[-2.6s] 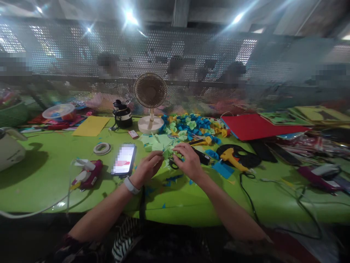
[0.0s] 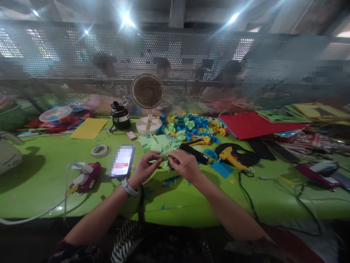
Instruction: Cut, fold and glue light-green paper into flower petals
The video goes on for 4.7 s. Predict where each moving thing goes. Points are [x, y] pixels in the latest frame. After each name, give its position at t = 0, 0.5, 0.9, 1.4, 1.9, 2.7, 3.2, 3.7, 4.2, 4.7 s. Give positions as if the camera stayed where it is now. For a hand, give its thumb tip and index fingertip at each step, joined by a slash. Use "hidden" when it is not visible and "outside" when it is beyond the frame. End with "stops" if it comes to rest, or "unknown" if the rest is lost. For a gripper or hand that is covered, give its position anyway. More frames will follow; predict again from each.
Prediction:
right hand: [170, 158]/[166, 156] [171, 160]/[169, 153] [171, 159]/[170, 154] [171, 160]/[169, 153] [171, 159]/[169, 152] [177, 151]/[177, 156] [170, 156]/[171, 156] [168, 157]/[169, 159] [166, 160]/[168, 162] [167, 160]/[169, 162]

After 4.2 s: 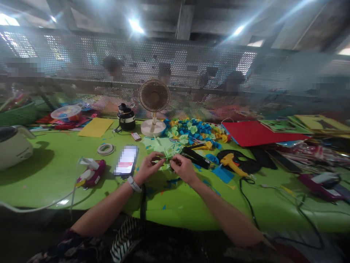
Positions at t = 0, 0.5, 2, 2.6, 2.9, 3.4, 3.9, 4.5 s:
light-green paper flower: [168, 159] [168, 159] [161, 140] hidden hidden hidden hidden hidden
left hand: [165, 160]/[164, 158] [165, 161]/[163, 158] [167, 169]/[171, 169] stops
right hand: [170, 161]/[171, 164] [170, 161]/[172, 163] [161, 143]/[163, 141] [162, 149]/[162, 149] [167, 141]/[165, 141] [166, 141]/[166, 141] [165, 146]/[167, 139] [166, 145]/[168, 135]

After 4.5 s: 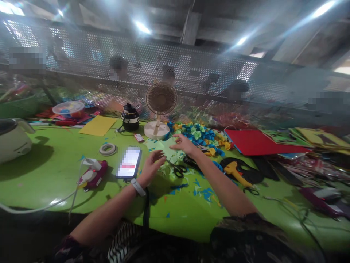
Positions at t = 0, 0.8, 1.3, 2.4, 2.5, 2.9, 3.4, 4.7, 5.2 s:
light-green paper square: [171, 142] [169, 165] [173, 166] [174, 167] [175, 166] [173, 167] [173, 164] [175, 172] [174, 172]
left hand: [166, 158]/[165, 154] [169, 162]/[168, 164] [171, 167]/[173, 166] [175, 172]/[176, 169] [175, 171]/[175, 168] [175, 174]/[174, 165] [174, 171]/[171, 160] [173, 169]/[168, 172] [176, 172]/[171, 173]
right hand: [170, 149]/[172, 138] [178, 172]/[172, 170] [177, 168]/[178, 169] [180, 164]/[182, 165] [181, 164]/[184, 168] [177, 167]/[183, 174] [176, 172]/[179, 174] [180, 174]/[175, 169] [177, 173]/[177, 173]

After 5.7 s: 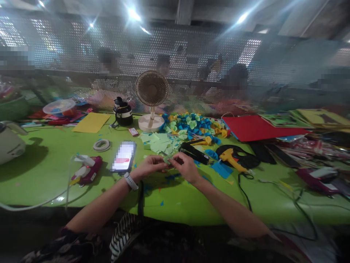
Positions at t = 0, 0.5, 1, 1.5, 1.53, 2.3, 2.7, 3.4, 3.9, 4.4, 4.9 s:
black-handled scissors: [169, 166] [169, 166] [169, 166] [169, 166] [169, 166] [169, 166] [171, 163] [177, 163] [181, 165] [176, 159] [173, 162]
light-green paper square: [168, 162] [168, 161] [168, 161] [168, 162] [168, 162] [168, 162] [165, 158] [161, 156] [162, 155] stops
left hand: [168, 166]/[170, 164] [168, 165]/[170, 166] [168, 163]/[170, 167] [169, 165]/[167, 168] [169, 166]/[167, 169] [167, 162]/[163, 163] [164, 156]/[160, 157] [162, 156]/[156, 154] [161, 154]/[155, 152] [158, 150]/[152, 149] [159, 151]/[154, 152]
right hand: [169, 159]/[173, 163] [169, 160]/[174, 163] [169, 159]/[173, 164] [168, 160]/[176, 168] [168, 161]/[175, 168] [168, 162]/[173, 168] [174, 153]/[174, 161] [183, 170]/[185, 166] [188, 172]/[190, 170] [171, 162]/[179, 160] [168, 169]/[176, 165]

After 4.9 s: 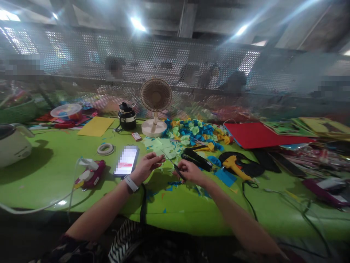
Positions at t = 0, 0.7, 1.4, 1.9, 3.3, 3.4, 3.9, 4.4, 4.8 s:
light-green paper square: [166, 158] [166, 159] [165, 158] [166, 157] [164, 157] [164, 157] [163, 156] [162, 156] [159, 154]
left hand: [163, 157]/[157, 157] [164, 157]/[159, 159] [162, 156]/[158, 157] [164, 158]/[161, 159] [162, 155]/[161, 157] [162, 155]/[161, 157] [161, 154]/[160, 156] [158, 153]/[157, 153] [160, 156]/[159, 149]

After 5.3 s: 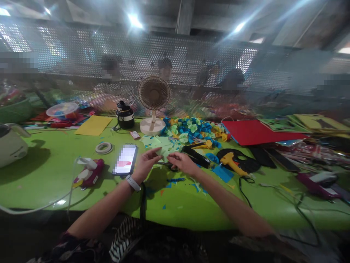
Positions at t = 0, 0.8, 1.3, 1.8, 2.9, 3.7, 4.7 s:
light-green paper square: hidden [160, 151] [160, 151] [161, 153] [168, 156] [167, 160] [168, 161]
left hand: [163, 157]/[161, 148] [166, 168]/[165, 164] [164, 167]/[165, 165] [160, 155]/[160, 158] [165, 158]/[167, 160] [168, 162]/[166, 165] [169, 164]/[166, 167]
right hand: [166, 158]/[167, 160] [167, 155]/[167, 154] [162, 153]/[164, 151] [164, 151]/[164, 151] [172, 159]/[171, 160] [171, 161]/[174, 165] [171, 161]/[174, 164]

